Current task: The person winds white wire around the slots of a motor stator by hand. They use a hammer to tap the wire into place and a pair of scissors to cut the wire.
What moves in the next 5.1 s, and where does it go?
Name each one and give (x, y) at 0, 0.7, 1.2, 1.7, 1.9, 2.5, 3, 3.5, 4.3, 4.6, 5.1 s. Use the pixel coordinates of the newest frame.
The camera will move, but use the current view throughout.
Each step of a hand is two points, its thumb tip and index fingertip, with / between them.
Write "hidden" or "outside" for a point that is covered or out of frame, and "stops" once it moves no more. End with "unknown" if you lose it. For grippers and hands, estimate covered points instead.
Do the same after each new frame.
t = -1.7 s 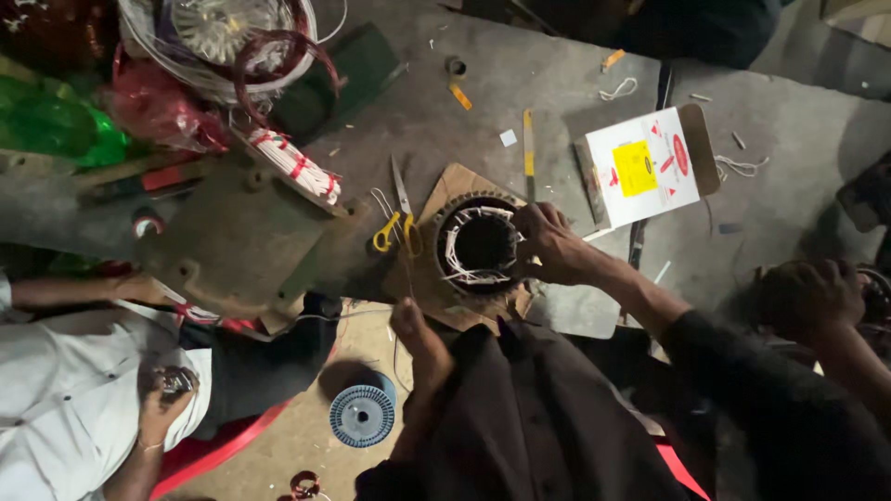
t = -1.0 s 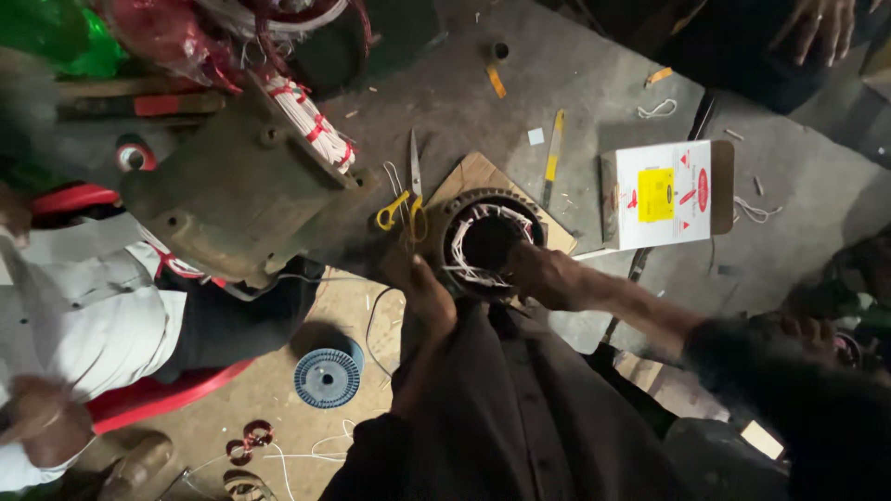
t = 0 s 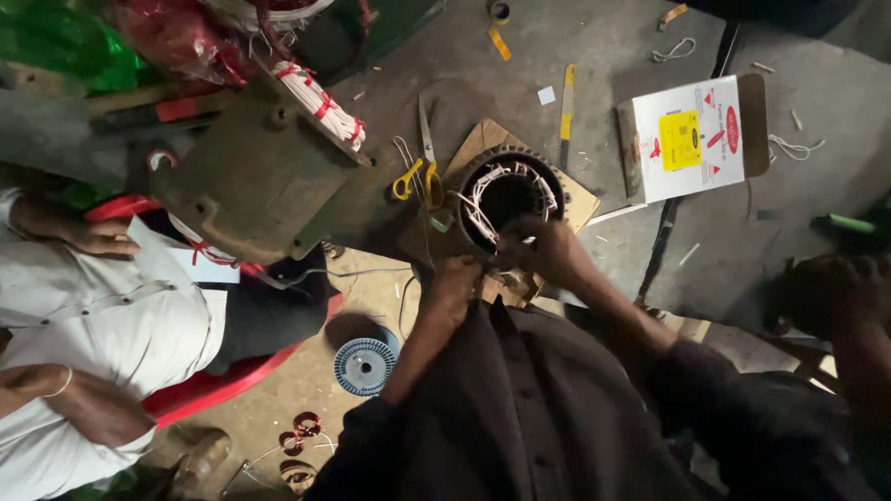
left hand: (486, 262)/(490, 260) (494, 252)/(497, 255) (500, 247)/(492, 250) (503, 250)/(493, 248) (501, 250)/(485, 251) (497, 251)/(476, 228) (504, 238)/(487, 231) (506, 243)/(491, 228) (504, 245)/(493, 230) (505, 242)/(488, 228) (500, 251)/(503, 238)
right hand: (504, 251)/(505, 239) (495, 239)/(521, 241) (499, 241)/(502, 233) (503, 237)/(498, 233) (501, 233)/(507, 227) (501, 229)/(517, 239) (507, 267)/(511, 265) (518, 227)/(521, 222) (516, 222)/(517, 214) (523, 223)/(528, 219) (506, 229)/(520, 217)

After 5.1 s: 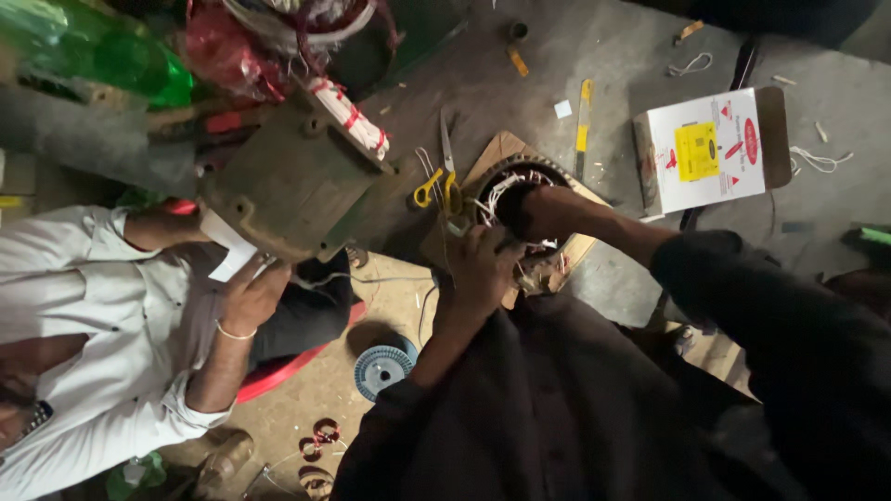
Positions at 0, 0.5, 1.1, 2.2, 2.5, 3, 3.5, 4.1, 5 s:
small motor stator with white-laced windings: (522, 206) (517, 211) (493, 198) (500, 203) (513, 212) (518, 205) stops
left hand: (515, 257)/(519, 244) (508, 267)/(501, 262) (478, 261)/(477, 260) (480, 266)/(477, 257) (499, 269)/(503, 259) (510, 252)/(517, 238) (526, 251)/(527, 243) (534, 252)/(535, 242) (525, 243)/(529, 240)
right hand: (522, 237)/(537, 226) (516, 243)/(520, 231) (496, 242)/(496, 231) (502, 219)/(506, 201) (511, 234)/(519, 209) (517, 265)/(529, 244) (552, 239)/(548, 233) (545, 238)/(548, 227) (551, 253)/(556, 238)

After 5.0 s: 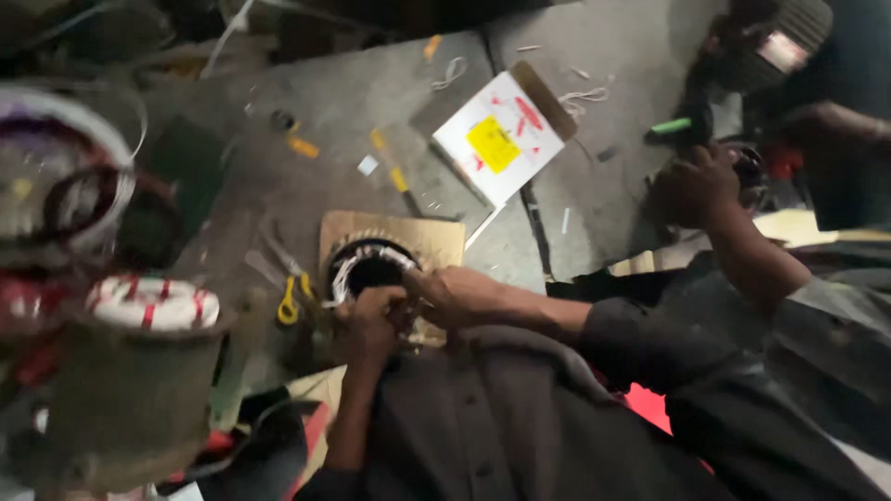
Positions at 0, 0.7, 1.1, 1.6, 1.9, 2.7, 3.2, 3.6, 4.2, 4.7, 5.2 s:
small motor stator with white-laced windings: (374, 276) (381, 283) (383, 282) (390, 270) (398, 270) (401, 272) (401, 266) (403, 260) (395, 264) (392, 269) (391, 271)
mallet with green handle: (686, 124) hidden hidden (477, 323) (469, 322) (495, 321) (429, 265) (428, 258) (435, 235) (468, 181) (450, 202)
left hand: (401, 302)/(403, 296) (377, 316)/(395, 293) (377, 316)/(406, 294) (392, 332)/(414, 274) (398, 320)/(418, 273) (404, 315)/(417, 245) (489, 345)/(487, 338) (497, 338)/(486, 334) (498, 341)/(491, 348) (497, 368)/(473, 339) (474, 343)/(461, 335)

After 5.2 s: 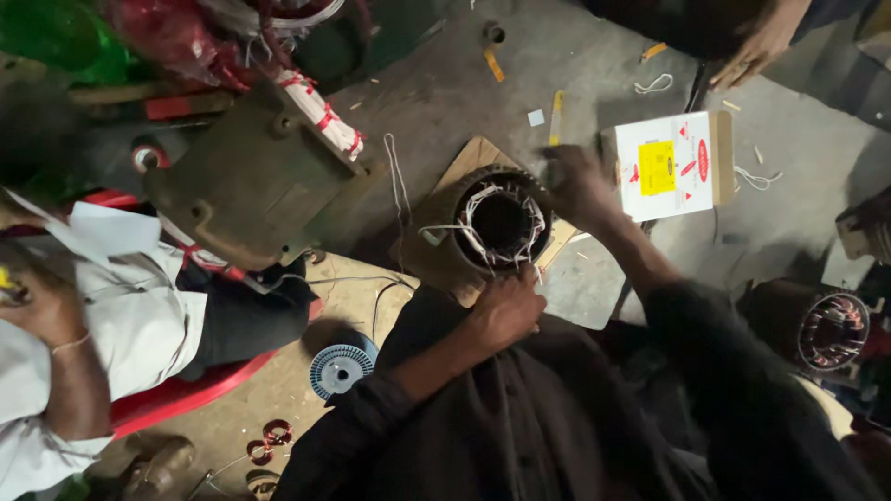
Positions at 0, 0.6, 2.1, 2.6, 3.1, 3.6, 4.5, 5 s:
mallet with green handle: (582, 195) (588, 215) stops
left hand: (532, 324)/(524, 310) (527, 315)/(532, 284) (494, 258)/(476, 185) (488, 271)/(496, 266) (491, 283)/(491, 276) (487, 287)/(489, 277) (492, 254)/(513, 242) (504, 274)/(512, 266)
right hand: (532, 197)/(541, 154) (503, 192)/(494, 171) (495, 254)/(506, 248) (484, 308)/(497, 279) (507, 249)/(517, 250) (500, 258)/(513, 243) (508, 266)/(516, 255) (588, 225)/(610, 200)

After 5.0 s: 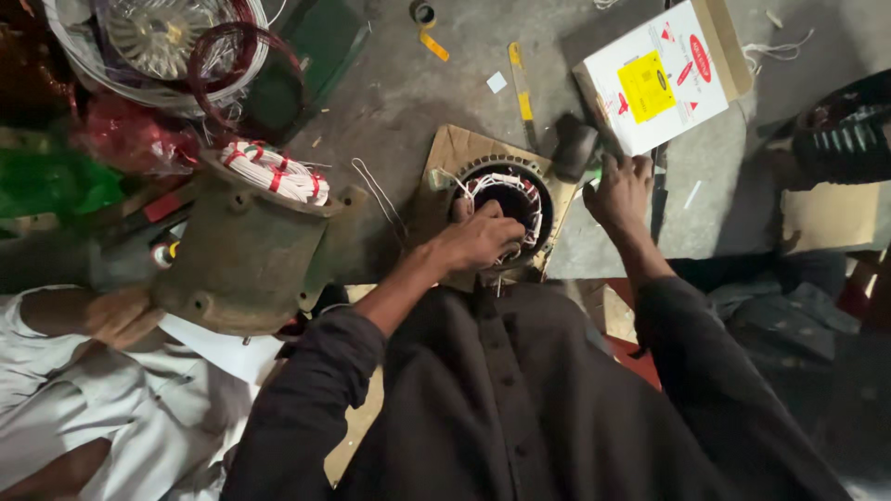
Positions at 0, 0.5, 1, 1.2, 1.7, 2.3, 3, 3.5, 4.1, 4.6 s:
mallet with green handle: (583, 161) (595, 219) (531, 280) (524, 263) (520, 221) (531, 201) (606, 190) (600, 185) stops
left hand: (512, 253)/(520, 241) (512, 217)/(517, 208) (522, 204)/(519, 195) (522, 202)/(523, 191) (561, 334)/(548, 324) (569, 339)/(559, 321) (505, 248)/(513, 236) (521, 222)/(529, 194) (481, 214)/(472, 162) (506, 228)/(478, 165)
right hand: (587, 172)/(602, 138) (572, 229)/(577, 219) (532, 294)/(538, 274) (536, 284)/(544, 268) (518, 226)/(542, 238) (535, 226)/(531, 209) (592, 199)/(612, 199) (528, 237)/(521, 236) (514, 220)/(526, 216) (519, 236)/(532, 241)

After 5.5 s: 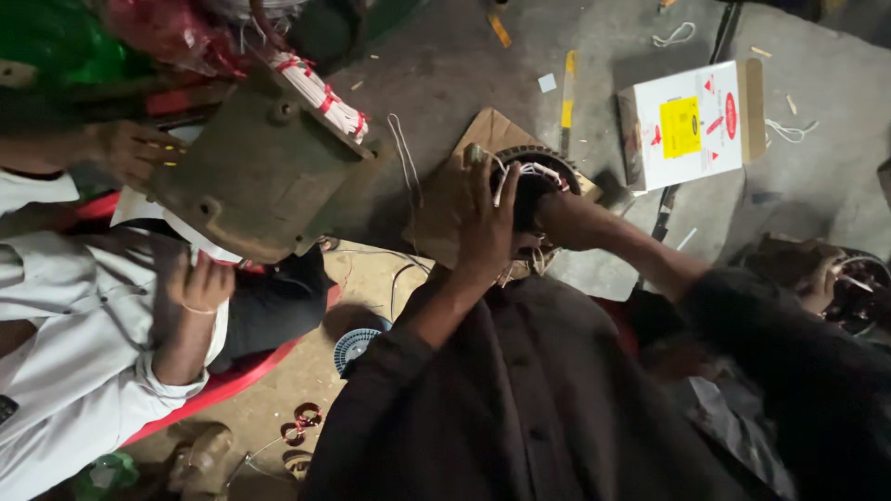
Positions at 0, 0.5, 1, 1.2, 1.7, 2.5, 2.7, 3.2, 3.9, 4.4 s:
left hand: (539, 242)/(514, 166) (535, 238)/(516, 166) (546, 239)/(518, 155) (540, 217)/(506, 140) (505, 225)/(483, 161) (495, 229)/(521, 160) (496, 229)/(523, 158) (510, 253)/(510, 166) (490, 213)/(513, 166) (507, 231)/(512, 169)
right hand: (542, 231)/(542, 227) (539, 225)/(541, 205) (556, 237)/(565, 231) (546, 215)/(553, 208) (539, 230)/(544, 221) (518, 255)/(524, 245) (516, 258)/(520, 240) (515, 309)/(508, 273) (506, 233)/(528, 220) (532, 220)/(530, 218)

